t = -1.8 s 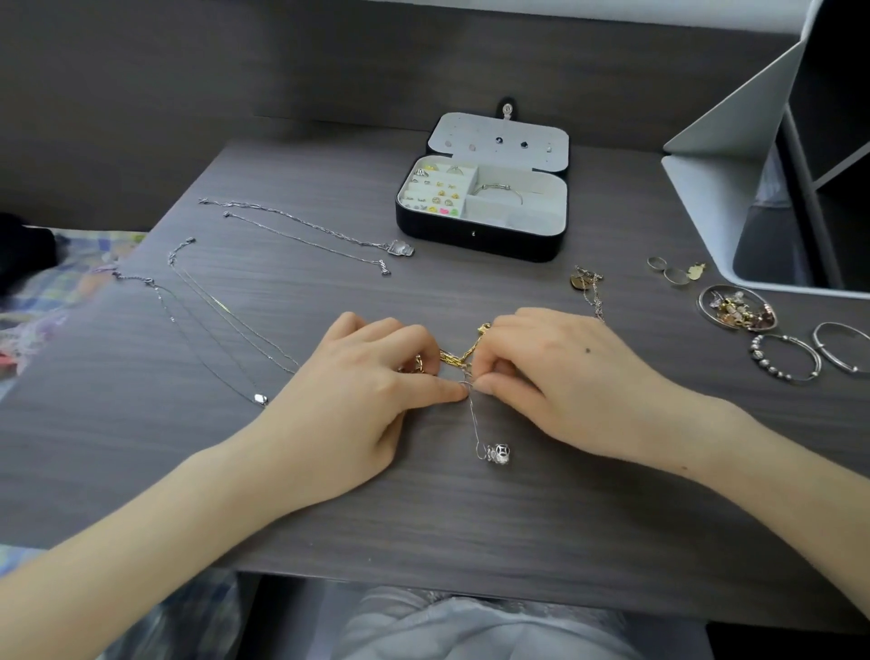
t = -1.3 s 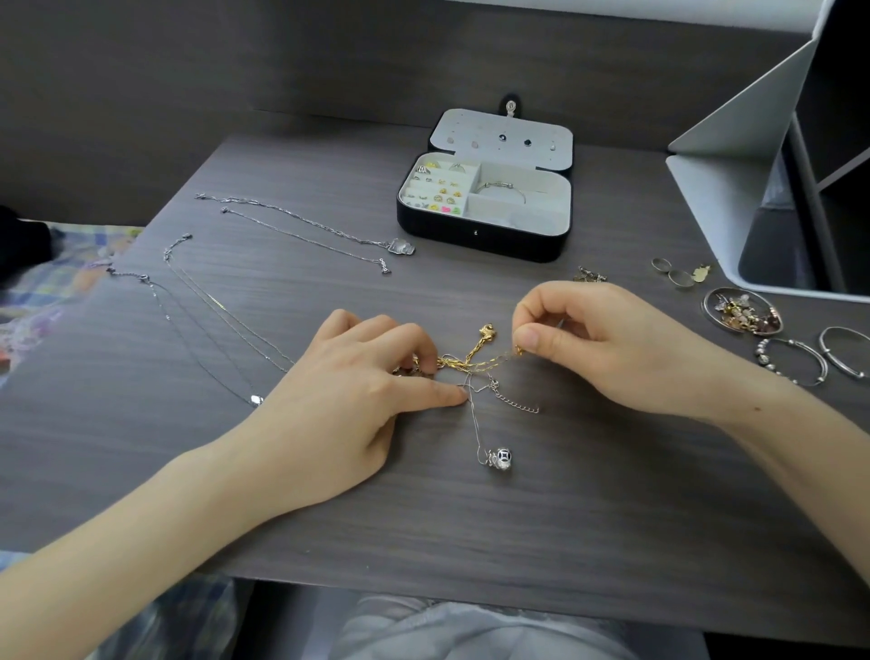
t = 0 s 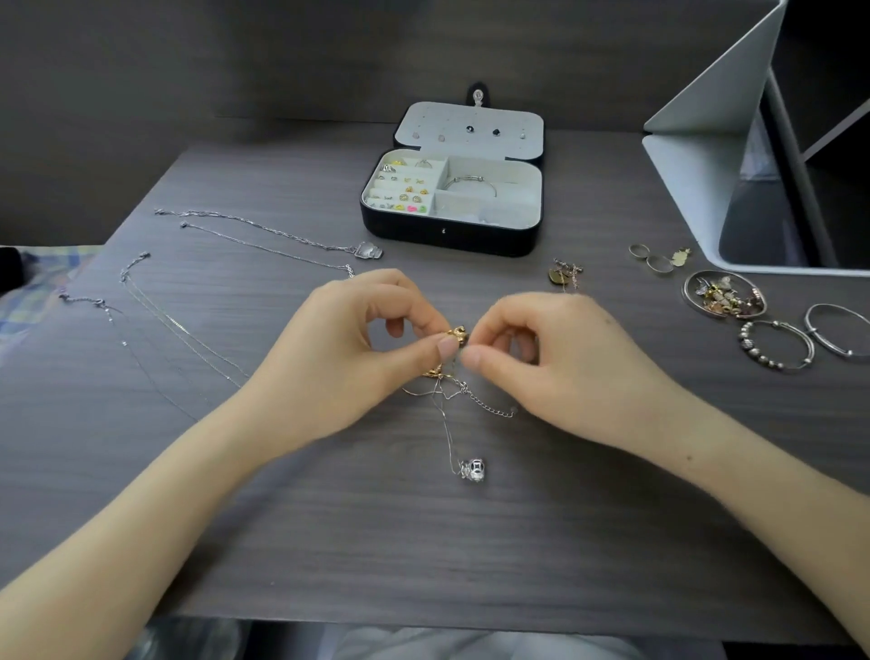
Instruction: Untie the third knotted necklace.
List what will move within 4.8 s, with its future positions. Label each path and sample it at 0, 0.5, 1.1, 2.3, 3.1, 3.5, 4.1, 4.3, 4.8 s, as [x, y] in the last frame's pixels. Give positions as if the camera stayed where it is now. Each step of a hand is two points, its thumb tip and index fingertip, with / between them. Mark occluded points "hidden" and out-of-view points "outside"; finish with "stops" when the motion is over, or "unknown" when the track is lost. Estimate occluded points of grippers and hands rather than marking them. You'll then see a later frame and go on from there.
gold link chain necklace: [447, 351] [445, 358] [445, 362] [450, 357] [454, 359] [429, 364] [419, 358] stops
silver necklace with ball pendant: [446, 401] [442, 403] [450, 401] [460, 402] [469, 396] [455, 400] [446, 393] [442, 391] [438, 386]
left hand: [463, 345]/[458, 355] [450, 354]/[443, 363] [465, 366]/[454, 373] [473, 364]/[458, 366] [450, 435]/[464, 402] [437, 448]/[456, 388] [421, 380]/[428, 381] [406, 395]/[420, 389] [394, 394]/[406, 381]
right hand: [458, 349]/[469, 357] [451, 358]/[462, 369] [459, 350]/[460, 358] [463, 354]/[462, 365] [499, 303]/[474, 309] [460, 393]/[471, 379] [402, 326]/[411, 315] [392, 289]/[388, 277] [453, 459]/[458, 446]

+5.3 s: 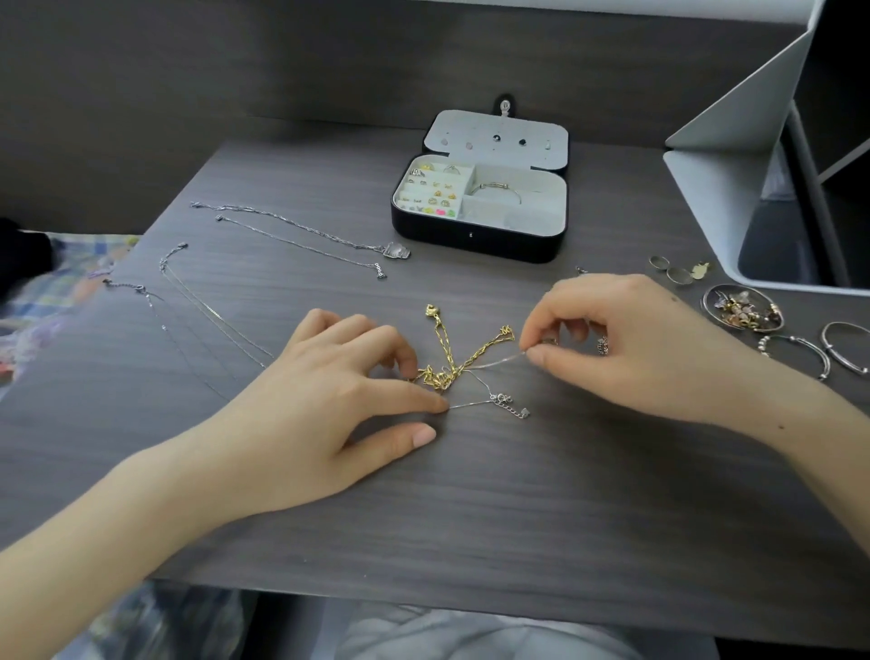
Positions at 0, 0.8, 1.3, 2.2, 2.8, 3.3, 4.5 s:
gold link chain necklace: [449, 367] [440, 382] [444, 381] [437, 398] [428, 404] [422, 419] [426, 406]
silver necklace with ball pendant: [483, 380] [491, 404] [491, 404] [449, 375] [467, 402] [467, 421] [474, 429]
left hand: [436, 422]/[443, 410] [440, 335]/[435, 335] [398, 297]/[392, 314] [420, 313]/[413, 310] [423, 437]/[432, 306] [397, 470]/[433, 311] [330, 407]/[425, 417]
right hand: [530, 353]/[521, 356] [485, 337]/[497, 344] [498, 341]/[503, 355] [446, 397]/[463, 389] [477, 402]/[492, 414] [482, 439]/[508, 448] [416, 373]/[445, 375]

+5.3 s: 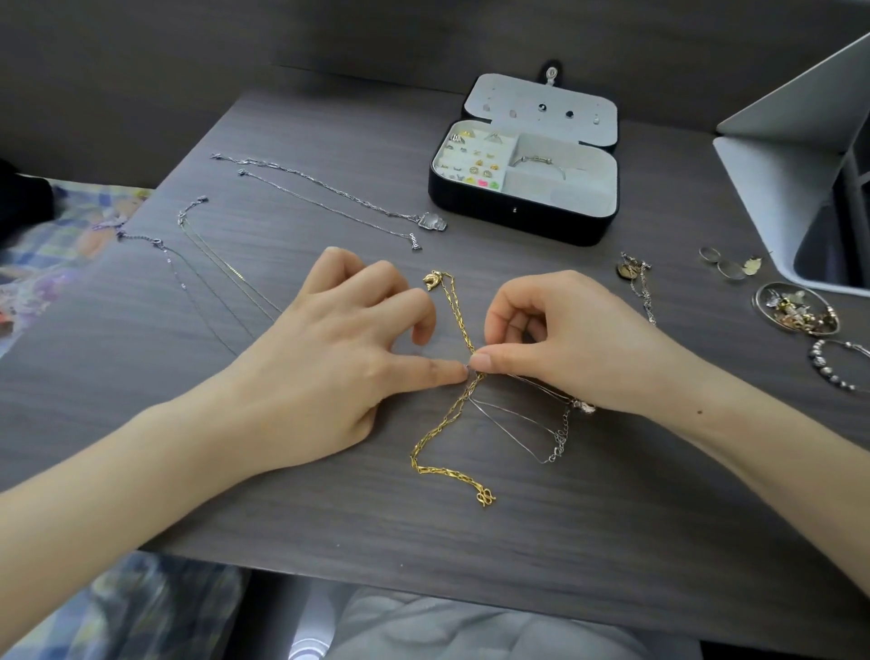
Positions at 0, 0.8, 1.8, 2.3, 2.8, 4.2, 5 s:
gold link chain necklace: [470, 384] [476, 387] [476, 387] [476, 393] [485, 390] [498, 390] [498, 386]
silver necklace with ball pendant: [519, 412] [523, 413] [524, 416] [520, 416] [511, 409] [468, 396] [440, 393]
left hand: [380, 347]/[459, 360] [397, 338]/[476, 363] [392, 333]/[461, 364] [483, 378]/[479, 383] [452, 368]/[451, 372] [431, 369]/[423, 380] [390, 377]/[390, 392]
right hand: [459, 362]/[490, 353] [472, 370]/[502, 357] [485, 381]/[480, 381] [492, 370]/[500, 382] [502, 376]/[508, 390] [546, 381]/[548, 400] [541, 387]/[554, 404]

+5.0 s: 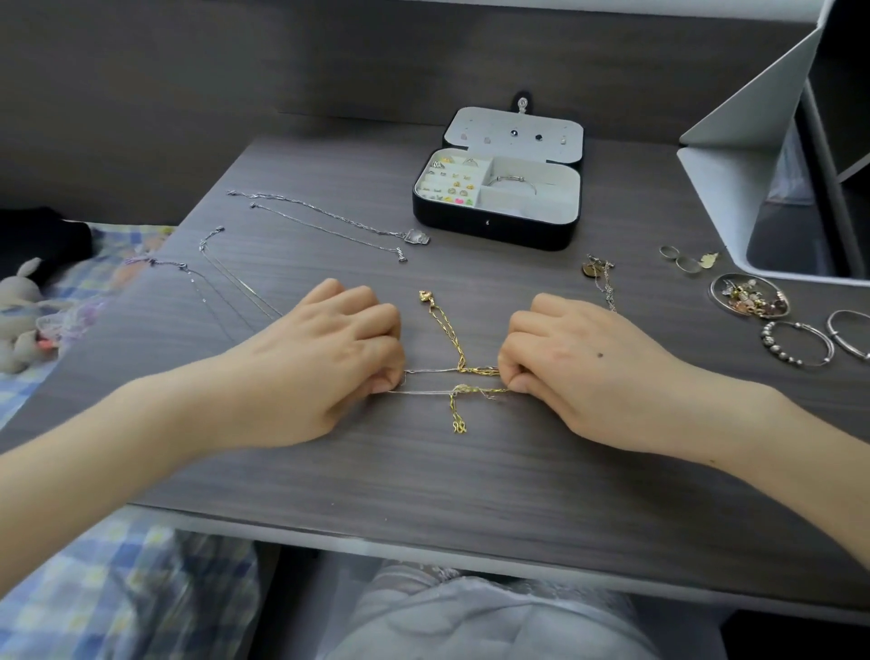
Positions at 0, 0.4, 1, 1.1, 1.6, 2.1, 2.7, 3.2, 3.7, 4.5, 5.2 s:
gold link chain necklace: [473, 373] [470, 379] [465, 381] [470, 381] [499, 393] [500, 393] [504, 396] [515, 406] [440, 425] [477, 393] [507, 386]
silver necklace with ball pendant: [424, 382] [393, 384] [404, 387] [408, 389] [401, 385] [409, 382] [416, 380] [492, 384] [424, 385] [380, 416] [388, 386]
left hand: [378, 368]/[379, 381] [349, 365]/[342, 382] [429, 390]/[423, 391] [424, 392]/[424, 401] [405, 415]/[365, 425] [433, 330]/[443, 326] [432, 318]/[442, 328] [448, 418]/[455, 422] [409, 369]/[400, 387] [402, 360]/[395, 386] [385, 356]/[379, 376]
right hand: [511, 372]/[523, 386] [528, 374]/[536, 390] [493, 394]/[507, 406] [504, 406]/[518, 419] [566, 449]/[575, 444] [549, 393]/[547, 374] [550, 384]/[542, 367] [537, 372]/[505, 364] [472, 423]/[430, 428] [492, 355]/[455, 360] [488, 231]/[494, 241]

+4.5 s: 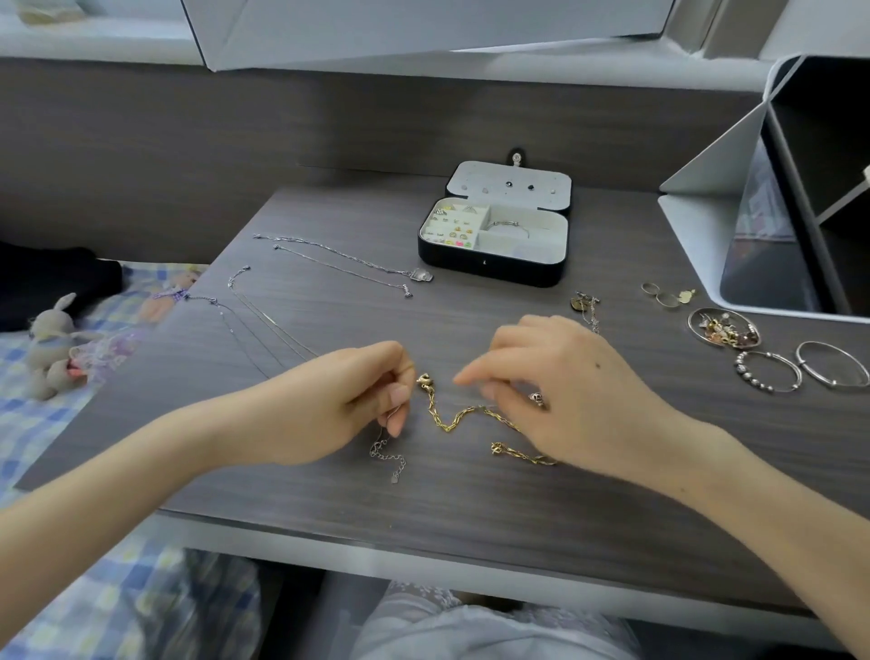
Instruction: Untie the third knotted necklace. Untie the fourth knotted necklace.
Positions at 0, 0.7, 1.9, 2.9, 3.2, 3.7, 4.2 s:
gold link chain necklace: [473, 412] [501, 407] [367, 298] [376, 292] stops
silver necklace with ball pendant: [386, 435] [393, 408] [419, 395] [457, 257] [395, 318] [381, 331] [366, 316]
left hand: [407, 382]/[400, 405] [391, 380]/[386, 396] [305, 266]/[300, 269] [413, 288]/[410, 318] [332, 283]/[313, 297] [337, 266]/[326, 265] [563, 356]/[569, 360]
right hand: [485, 378]/[453, 382] [482, 271]/[487, 280] [431, 302]/[433, 307] [569, 191]/[572, 202] [473, 335]/[480, 340] [516, 330]/[529, 321] [586, 385]/[602, 393]

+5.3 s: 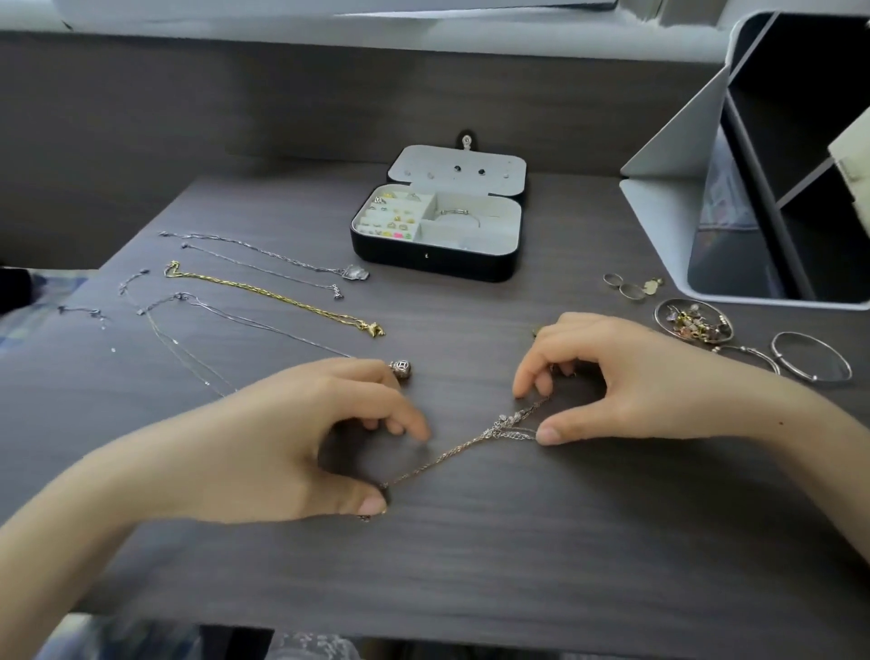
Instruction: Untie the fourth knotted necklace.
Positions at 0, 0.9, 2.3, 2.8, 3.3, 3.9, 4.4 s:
rose-gold necklace with black pendant: [462, 446] [510, 419] [446, 427] [460, 404] [494, 375] [494, 416] [485, 417]
silver necklace with crown-shaped pendant: [508, 426] [482, 434] [505, 400] [499, 397] [506, 394] [500, 405] [492, 403]
left hand: [388, 511]/[436, 436] [459, 477]/[481, 469] [479, 371]/[480, 384] [472, 377]/[471, 367] [478, 380]/[495, 377] [465, 424]/[489, 400] [451, 425]/[480, 411]
right hand: [528, 440]/[513, 402] [555, 367]/[565, 370] [528, 416]/[511, 373] [529, 417]/[510, 373] [550, 440]/[521, 385] [556, 474]/[517, 425] [507, 394]/[519, 403]

